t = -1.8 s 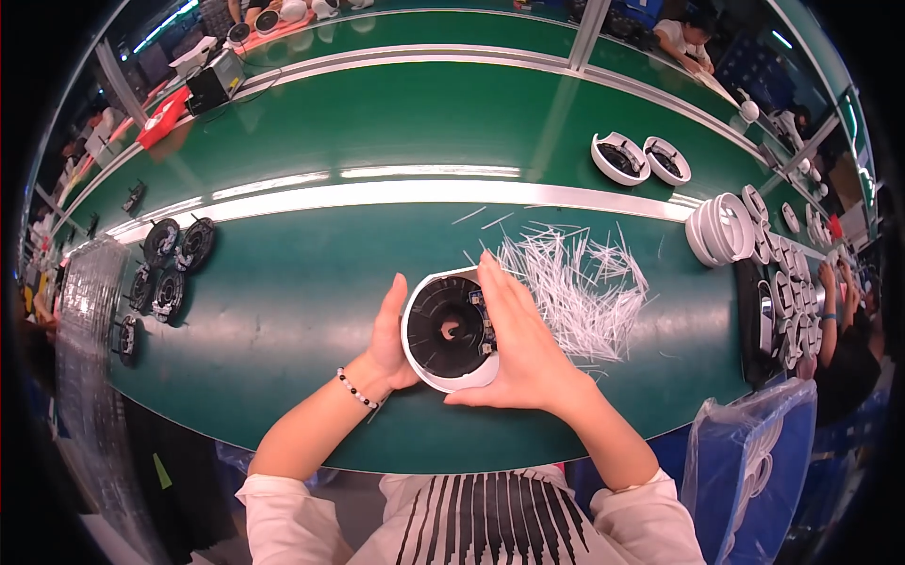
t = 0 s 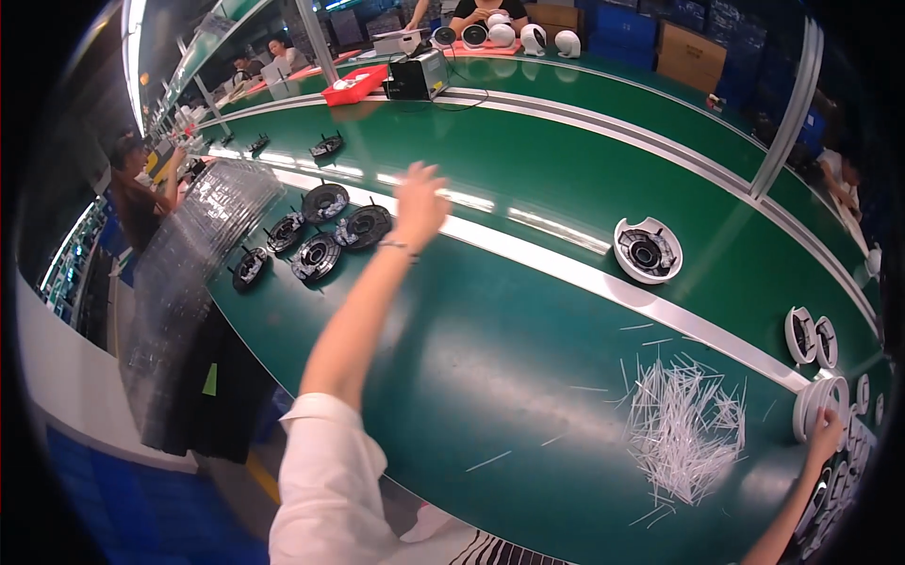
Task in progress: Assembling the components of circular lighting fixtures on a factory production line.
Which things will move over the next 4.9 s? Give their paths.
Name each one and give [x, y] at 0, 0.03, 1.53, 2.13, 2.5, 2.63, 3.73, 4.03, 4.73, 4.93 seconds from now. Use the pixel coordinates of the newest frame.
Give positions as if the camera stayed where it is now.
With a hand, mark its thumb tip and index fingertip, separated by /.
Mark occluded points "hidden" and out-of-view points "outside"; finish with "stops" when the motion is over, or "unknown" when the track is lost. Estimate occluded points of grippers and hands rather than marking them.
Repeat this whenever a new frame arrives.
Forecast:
black disc with circuit board: [365, 226] [365, 226] [621, 387] [627, 394] [631, 396] [638, 417] [607, 442] [607, 441] [687, 322] [672, 266]
white plastic housing ring: [831, 407] [832, 405] [597, 520] [586, 508] [640, 481] [654, 452] [615, 448] [611, 448] [697, 326] [679, 266]
left hand: [459, 192]/[456, 180] [421, 198]/[420, 187] [571, 353]/[578, 328] [569, 369]/[574, 333] [572, 376]/[576, 337] [589, 411]/[595, 361] [555, 351]/[617, 396] [570, 398]/[612, 402] [582, 251]/[601, 263] [597, 220]/[606, 231]
right hand: [823, 406]/[828, 409] [825, 405]/[829, 409] [561, 554]/[621, 476] [545, 556]/[619, 474] [585, 520]/[685, 452] [601, 488]/[696, 429] [549, 487]/[650, 397] [544, 475]/[654, 405] [811, 410]/[835, 403] [804, 427]/[813, 424]

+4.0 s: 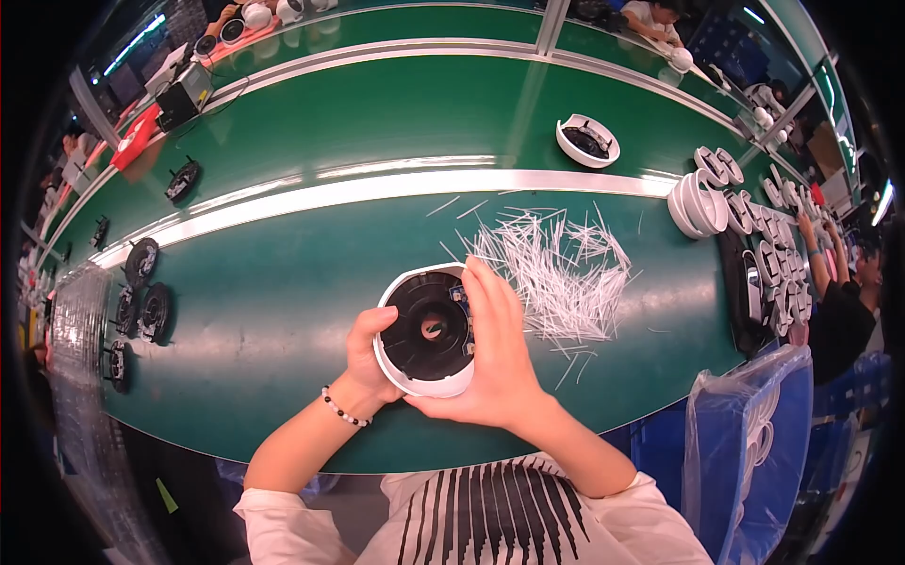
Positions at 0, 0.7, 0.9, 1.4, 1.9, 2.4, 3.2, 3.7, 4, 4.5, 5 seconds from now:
black disc with circuit board: [428, 326] [418, 174] [412, 135] [661, 136] stops
white plastic housing ring: [430, 332] [423, 175] [418, 133] [661, 137] stops
black disc with circuit board: [156, 311] [156, 311] [156, 311] [156, 311] [158, 316] [179, 316] [385, 193] [527, 237] [505, 257] [508, 261] [512, 266]
white plastic housing ring: [708, 201] [711, 201] [707, 206] [706, 207] [624, 177] [447, 396] [473, 408] [582, 242] [552, 252] [539, 257] [530, 262]
left hand: [385, 304]/[442, 286] [360, 166]/[384, 168] [371, 132]/[385, 137] [287, 150]/[277, 139] [154, 308]/[143, 286] [167, 298]/[167, 301] [342, 196]/[341, 175] [493, 289]/[486, 215] [439, 214]/[496, 220] [440, 233]/[490, 229] [434, 228]/[498, 238]
right hand: [418, 390]/[471, 266] [696, 205]/[722, 190] [700, 225]/[709, 219] [739, 206]/[741, 198] [642, 262]/[637, 247] [503, 435]/[484, 429] [472, 436]/[467, 341] [517, 288]/[576, 204] [477, 318]/[550, 219] [471, 333]/[542, 224] [469, 338]/[536, 223]

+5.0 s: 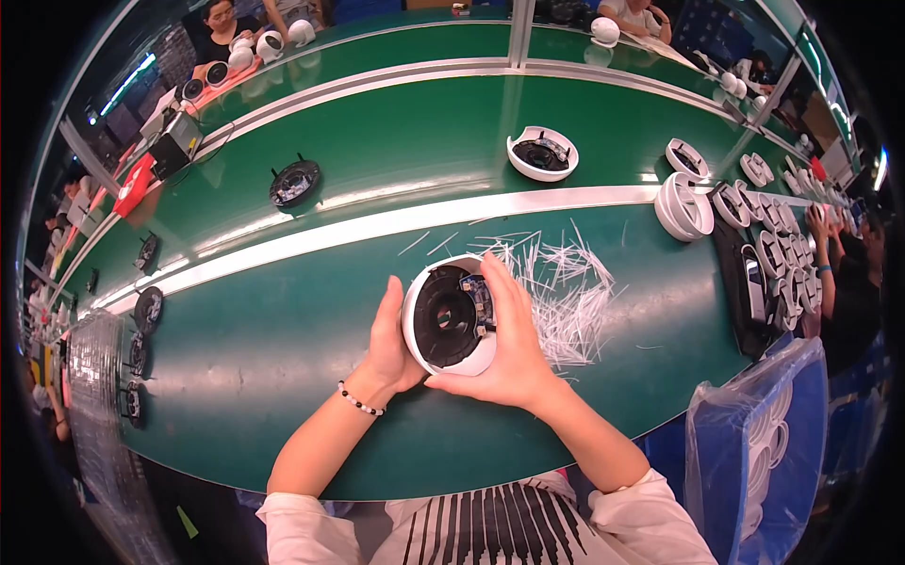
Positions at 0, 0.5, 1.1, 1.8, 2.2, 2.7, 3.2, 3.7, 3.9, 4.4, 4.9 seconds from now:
black disc with circuit board: [448, 316] [450, 309] [416, 147] [461, 145] stops
white plastic housing ring: [454, 318] [453, 309] [422, 144] [462, 145] stops
black disc with circuit board: [296, 184] [296, 184] [296, 184] [370, 155] [342, 168] [249, 269] [357, 329] [337, 343] [375, 318] [389, 320] [355, 352]
white plastic housing ring: [689, 205] [689, 205] [680, 205] [491, 239] [414, 399] [405, 404] [488, 288] [403, 318] [403, 318] [406, 317] [384, 347]
left hand: [392, 276]/[463, 275] [392, 294]/[442, 265] [385, 150]/[396, 148] [345, 169]/[329, 148] [330, 179]/[324, 167] [346, 250]/[322, 224] [455, 315]/[427, 247] [379, 266]/[420, 267] [373, 273]/[430, 263] [345, 284]/[436, 269] [381, 340]/[422, 266]
right hand: [439, 377]/[492, 260] [422, 375]/[484, 259] [676, 206]/[686, 201] [538, 317]/[528, 306] [463, 445]/[463, 440] [421, 453]/[405, 356] [485, 324]/[540, 242] [421, 370]/[474, 250] [412, 375]/[462, 260] [397, 374]/[476, 258] [381, 380]/[476, 285]

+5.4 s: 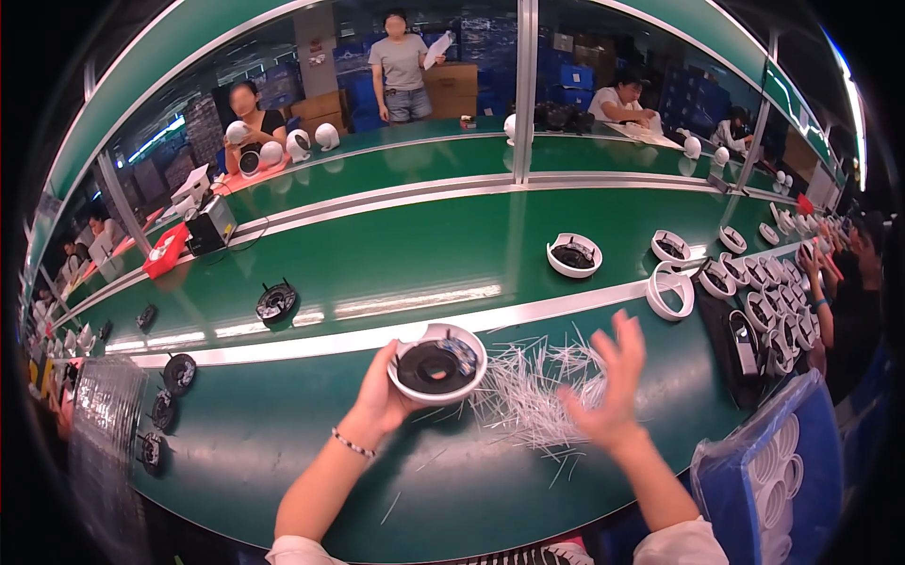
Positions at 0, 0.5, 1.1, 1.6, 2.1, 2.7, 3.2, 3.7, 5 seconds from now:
black disc with circuit board: [436, 366] [440, 283] [628, 259] stops
white plastic housing ring: [438, 364] [444, 281] [628, 260] stops
black disc with circuit board: [277, 302] [277, 302] [311, 296] [325, 293] [360, 305] [355, 340] [437, 380] [470, 401] [472, 404]
white plastic housing ring: [673, 290] [684, 291] [669, 282] [687, 285] [456, 456] [445, 500] [492, 388] [480, 404] [475, 406]
left hand: [404, 335]/[446, 342] [412, 269]/[430, 275] [305, 272]/[294, 256] [304, 295]/[275, 277] [347, 318]/[339, 304] [385, 349]/[365, 322] [454, 401]/[430, 362] [428, 380]/[473, 378] [421, 380]/[474, 378]
right hand: [578, 385]/[613, 334] [680, 308]/[698, 284] [664, 297]/[671, 290] [686, 290]/[690, 289] [509, 495]/[502, 486] [473, 539]/[433, 473] [493, 423]/[538, 346] [460, 455]/[523, 368] [455, 469]/[504, 374]

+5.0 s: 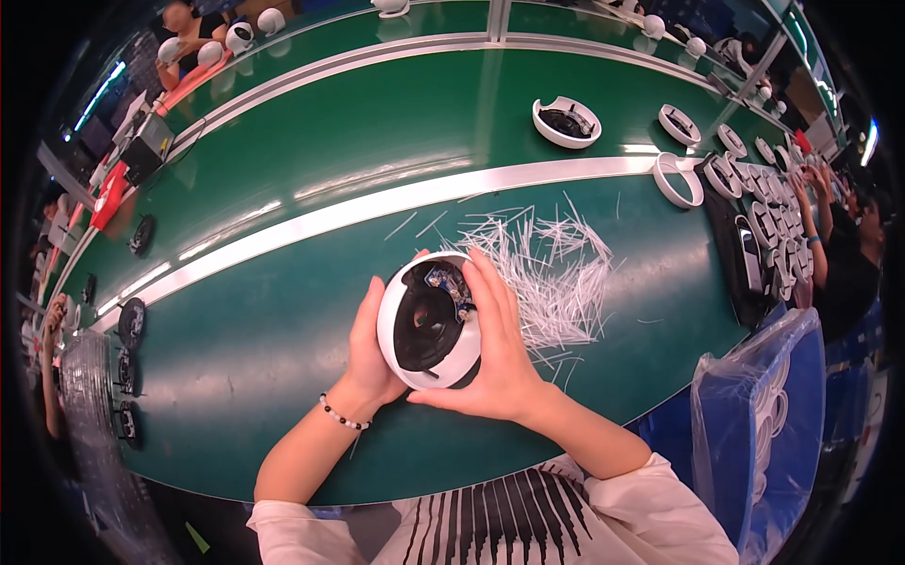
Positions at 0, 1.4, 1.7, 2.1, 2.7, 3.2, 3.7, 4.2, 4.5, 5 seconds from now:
black disc with circuit board: [430, 315] [398, 274] [366, 188] [398, 144] [455, 129] stops
white plastic housing ring: [433, 321] [401, 274] [370, 186] [403, 141] [457, 128] stops
black disc with circuit board: [126, 422] [126, 422] [126, 422] [126, 422] [126, 422] [159, 417] [293, 372] [293, 372] [293, 372] [301, 368]
white plastic housing ring: [677, 181] [677, 181] [677, 181] [687, 179] [629, 85] [449, 307] [459, 410] [459, 411] [472, 406] [468, 411]
left hand: [364, 275]/[435, 264] [349, 252]/[404, 257] [335, 171]/[367, 171] [351, 133]/[352, 141] [151, 360]/[136, 354] [182, 427]/[169, 425] [276, 558]/[321, 469] outside/[323, 471] [327, 485]/[323, 426] [306, 354]/[304, 306]
right hand: [420, 391]/[473, 261] [501, 349]/[542, 237] [681, 206]/[711, 183] [675, 203]/[681, 193] [662, 145]/[663, 128] [517, 374]/[507, 375] [510, 453]/[494, 449] [508, 448]/[495, 447] [526, 446]/[506, 438] [497, 458]/[457, 371]

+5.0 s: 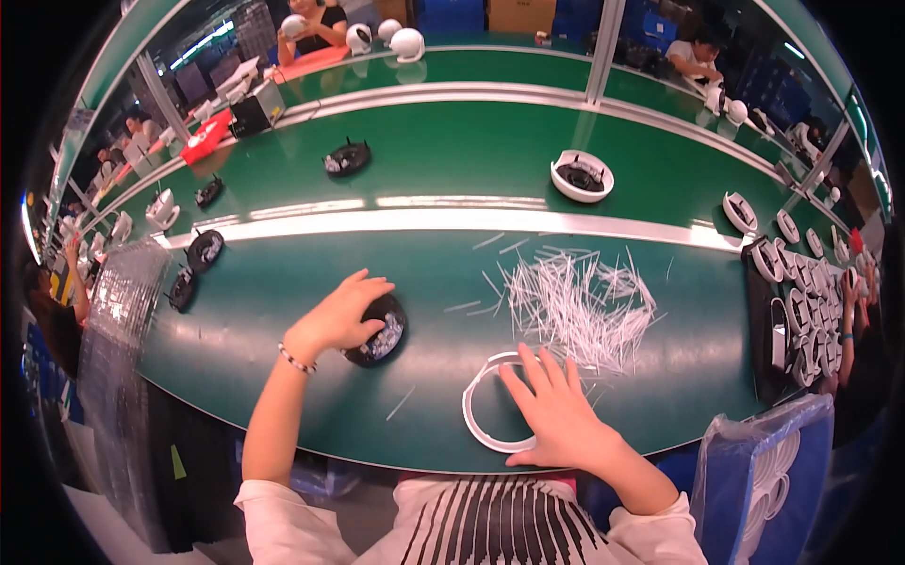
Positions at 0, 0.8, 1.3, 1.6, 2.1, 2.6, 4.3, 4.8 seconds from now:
black disc with circuit board: [373, 329] [515, 291] [532, 276] [528, 275] [562, 287] [549, 279] [688, 211] [688, 211]
white plastic housing ring: [508, 403] [531, 290] [542, 283] [540, 282] [553, 290] [544, 286] [687, 212] [687, 212]
left hand: [377, 322]/[390, 282] [497, 248]/[514, 252] [498, 230]/[549, 248] [499, 239]/[541, 247] [480, 233]/[547, 252] [506, 258]/[549, 254] unknown
right hand: [517, 457]/[508, 366] [500, 337]/[570, 256] [509, 327]/[587, 256] [512, 328]/[588, 254] [503, 349]/[579, 248] [505, 341]/[599, 257] [728, 497]/[741, 487] [688, 536]/[686, 532]

